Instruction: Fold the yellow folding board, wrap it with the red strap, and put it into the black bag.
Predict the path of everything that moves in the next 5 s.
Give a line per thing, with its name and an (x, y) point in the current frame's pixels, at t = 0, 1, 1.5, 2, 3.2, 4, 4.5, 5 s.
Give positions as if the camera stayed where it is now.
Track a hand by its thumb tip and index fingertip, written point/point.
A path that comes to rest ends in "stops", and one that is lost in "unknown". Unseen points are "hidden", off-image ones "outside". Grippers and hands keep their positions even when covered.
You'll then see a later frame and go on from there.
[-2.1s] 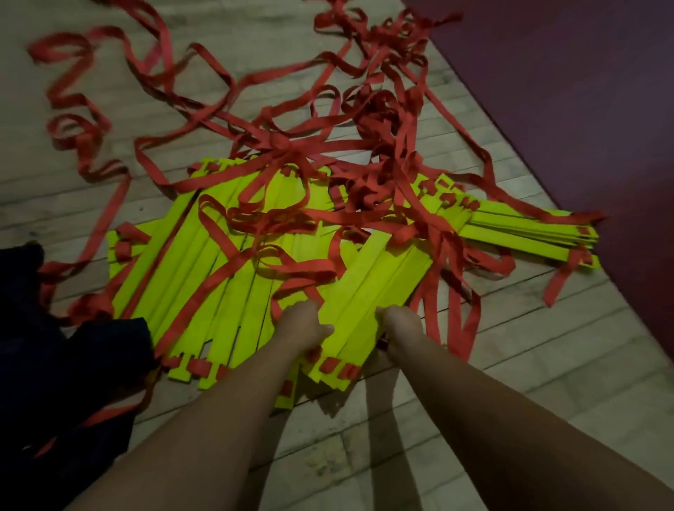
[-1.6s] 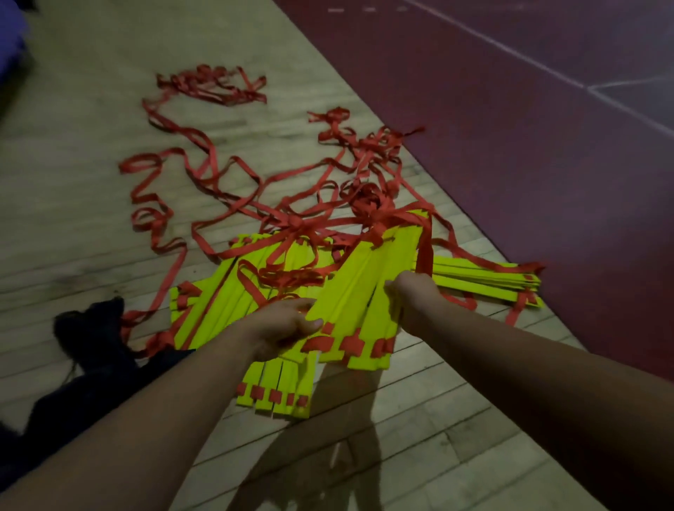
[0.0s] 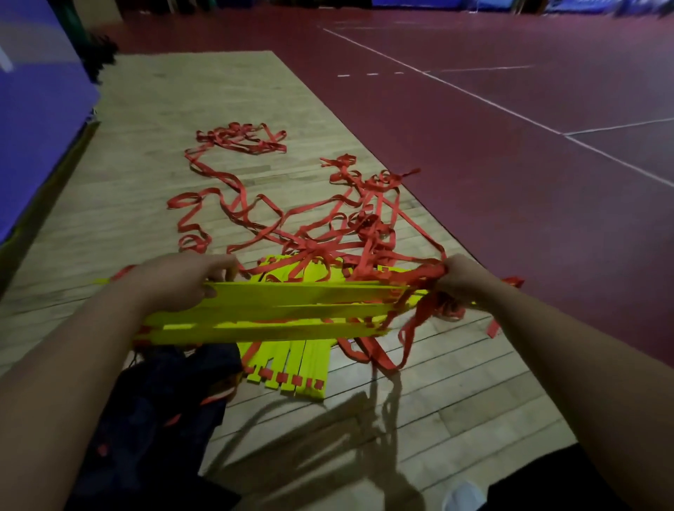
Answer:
yellow slatted folding board with red strap: (284, 311) (252, 338) (285, 314) (337, 288) (344, 306) (345, 316) (330, 320) (327, 319)
left hand: (214, 290)/(234, 278) (190, 305)/(222, 292) (236, 303)/(248, 292) (314, 276)/(320, 288) (306, 272)/(314, 258) (322, 263)/(335, 270) (306, 247)/(326, 261) (280, 232)/(308, 246)
right hand: (431, 286)/(432, 292) (438, 261)/(443, 264) (435, 287)/(437, 293) (390, 249)/(370, 269) (374, 238)/(381, 221) (359, 259)/(348, 262) (294, 304)/(320, 268) (315, 287)/(317, 295)

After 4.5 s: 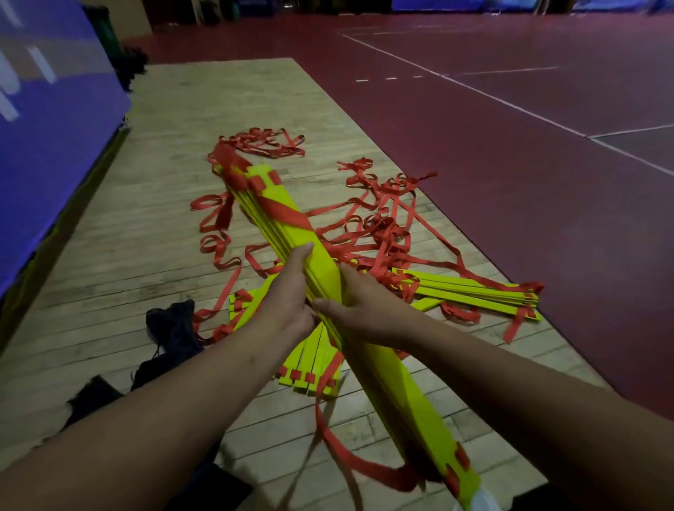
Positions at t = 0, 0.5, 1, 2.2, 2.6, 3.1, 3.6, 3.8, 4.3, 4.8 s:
yellow slatted folding board with red strap: (342, 316) (339, 315) (346, 313) (390, 316) (427, 320) (429, 314) (406, 320) (404, 325) (396, 301) (423, 253)
left hand: (321, 245)/(340, 259) (296, 231)/(322, 245) (313, 235)/(339, 254) (262, 215)/(270, 230) (290, 305)/(278, 297) (211, 294)/(194, 295) (259, 247)/(265, 250) (262, 225)/(282, 240) (270, 223)/(295, 247) (370, 338)/(363, 322)
right hand: (308, 299)/(334, 266) (329, 283)/(331, 291) (341, 292)/(341, 292) (381, 329)/(375, 322) (399, 325)/(393, 314) (422, 327)/(416, 320) (399, 336)/(395, 324) (400, 341)/(395, 334) (378, 312)/(381, 310) (404, 235)/(397, 237)

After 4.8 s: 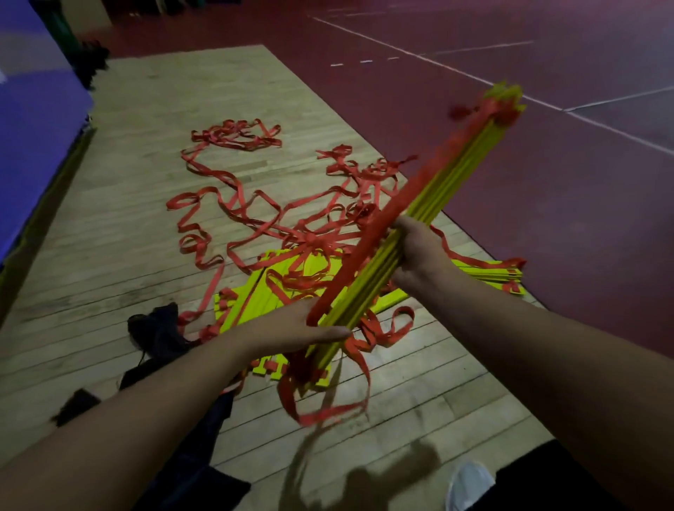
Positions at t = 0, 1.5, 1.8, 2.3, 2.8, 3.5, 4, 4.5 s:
yellow slatted folding board with red strap: (400, 237) (385, 336) (381, 317) (367, 301) (378, 312) (375, 313) (383, 322) (392, 326)
left hand: (351, 328)/(344, 312) (313, 332)/(318, 298) (279, 302)/(290, 280) (295, 273)/(301, 257) (214, 205)/(231, 200) (307, 286)/(325, 244) unknown
right hand: (381, 220)/(373, 223) (336, 348)/(347, 344) (352, 332)/(365, 328) (328, 292)/(342, 297) (326, 305)/(343, 313) (323, 311)/(345, 318) (331, 315)/(358, 329) (353, 340)/(364, 342)

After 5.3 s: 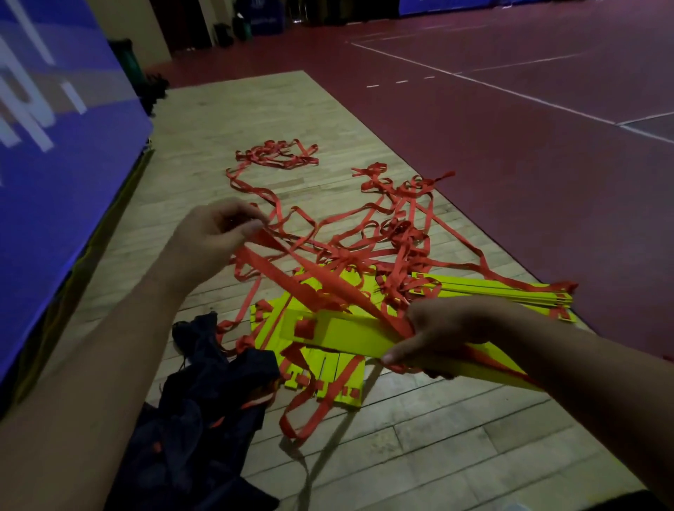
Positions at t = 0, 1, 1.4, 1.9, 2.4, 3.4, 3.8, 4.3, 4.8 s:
yellow slatted folding board with red strap: (427, 348) (428, 334) (416, 329) (401, 320) (392, 314) (394, 312) (392, 316) (394, 312) (397, 312)
left hand: (261, 229)/(272, 229) (321, 244)/(301, 255) (308, 230)/(290, 239) (288, 217)/(287, 234) (306, 187)/(331, 221) (321, 216)/(320, 242) (338, 222)/(334, 239) (313, 212)/(321, 241) (312, 211)/(324, 243)
right hand: (382, 356)/(407, 362) (370, 317)/(388, 339) (364, 297)/(372, 331) (359, 285)/(364, 319) (341, 266)/(351, 289) (335, 298)/(345, 278) (349, 309)/(358, 323) (342, 262)/(347, 280) (357, 287)/(361, 307)

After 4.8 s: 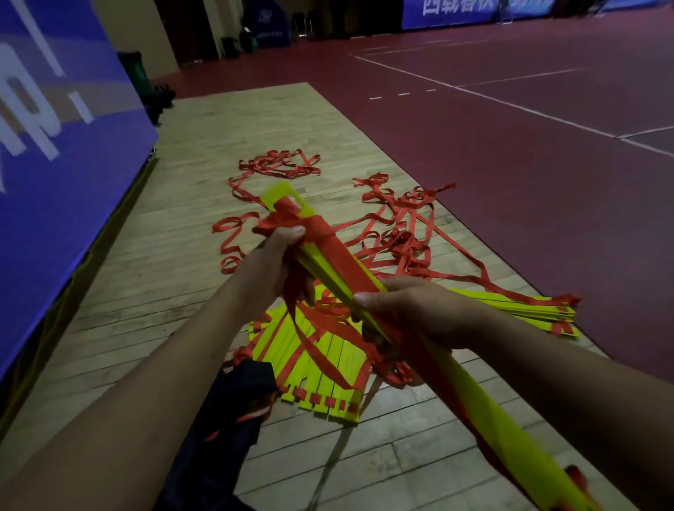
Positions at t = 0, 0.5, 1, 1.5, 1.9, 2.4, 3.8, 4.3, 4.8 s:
yellow slatted folding board with red strap: (395, 329) (402, 334) (397, 330) (384, 326) (359, 325) (373, 321) (379, 321) (388, 325) (374, 316)
left hand: (309, 225)/(322, 256) (316, 235)/(324, 264) (311, 237)/(333, 249) (333, 233)/(333, 269) (297, 218)/(321, 237) (305, 237)/(321, 276) (317, 229)/(324, 270) (326, 244)/(328, 276) (321, 237)/(326, 265)
right hand: (354, 303)/(359, 323) (354, 312)/(356, 296) (352, 308)/(357, 312) (336, 312)/(350, 291) (348, 278)/(332, 326) (338, 300)/(343, 297) (343, 323)/(367, 327) (356, 323)/(363, 315) (346, 289)/(356, 308)

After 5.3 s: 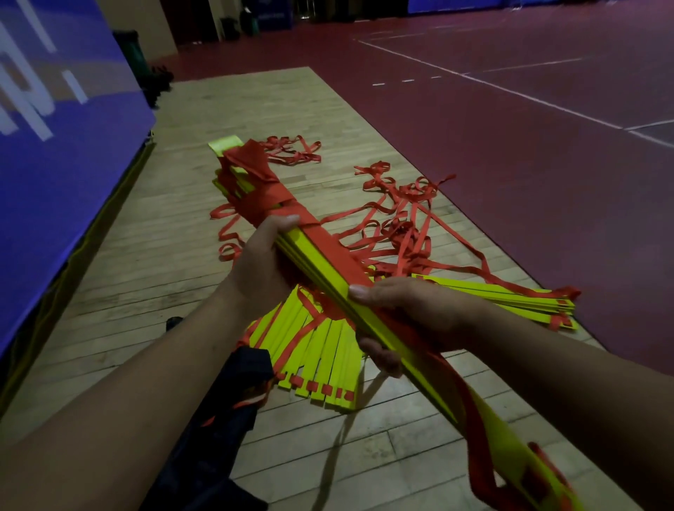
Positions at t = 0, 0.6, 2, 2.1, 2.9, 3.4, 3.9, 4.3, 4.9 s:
yellow slatted folding board with red strap: (366, 308) (384, 300) (346, 307) (345, 303) (366, 309) (390, 315) (368, 301) (383, 300) (345, 292)
left hand: (308, 219)/(324, 233) (326, 220)/(334, 264) (301, 216)/(309, 246) (293, 210)/(303, 229) (319, 236)/(318, 269) (325, 245)/(332, 296) (309, 222)/(328, 254) (334, 251)/(353, 283) (301, 228)/(317, 243)
right hand: (348, 294)/(351, 328) (359, 299)/(367, 290) (332, 286)/(350, 309) (350, 265)/(359, 292) (351, 312)/(351, 302) (375, 325)/(373, 311) (352, 300)/(351, 308) (360, 301)/(366, 290) (356, 283)/(356, 312)

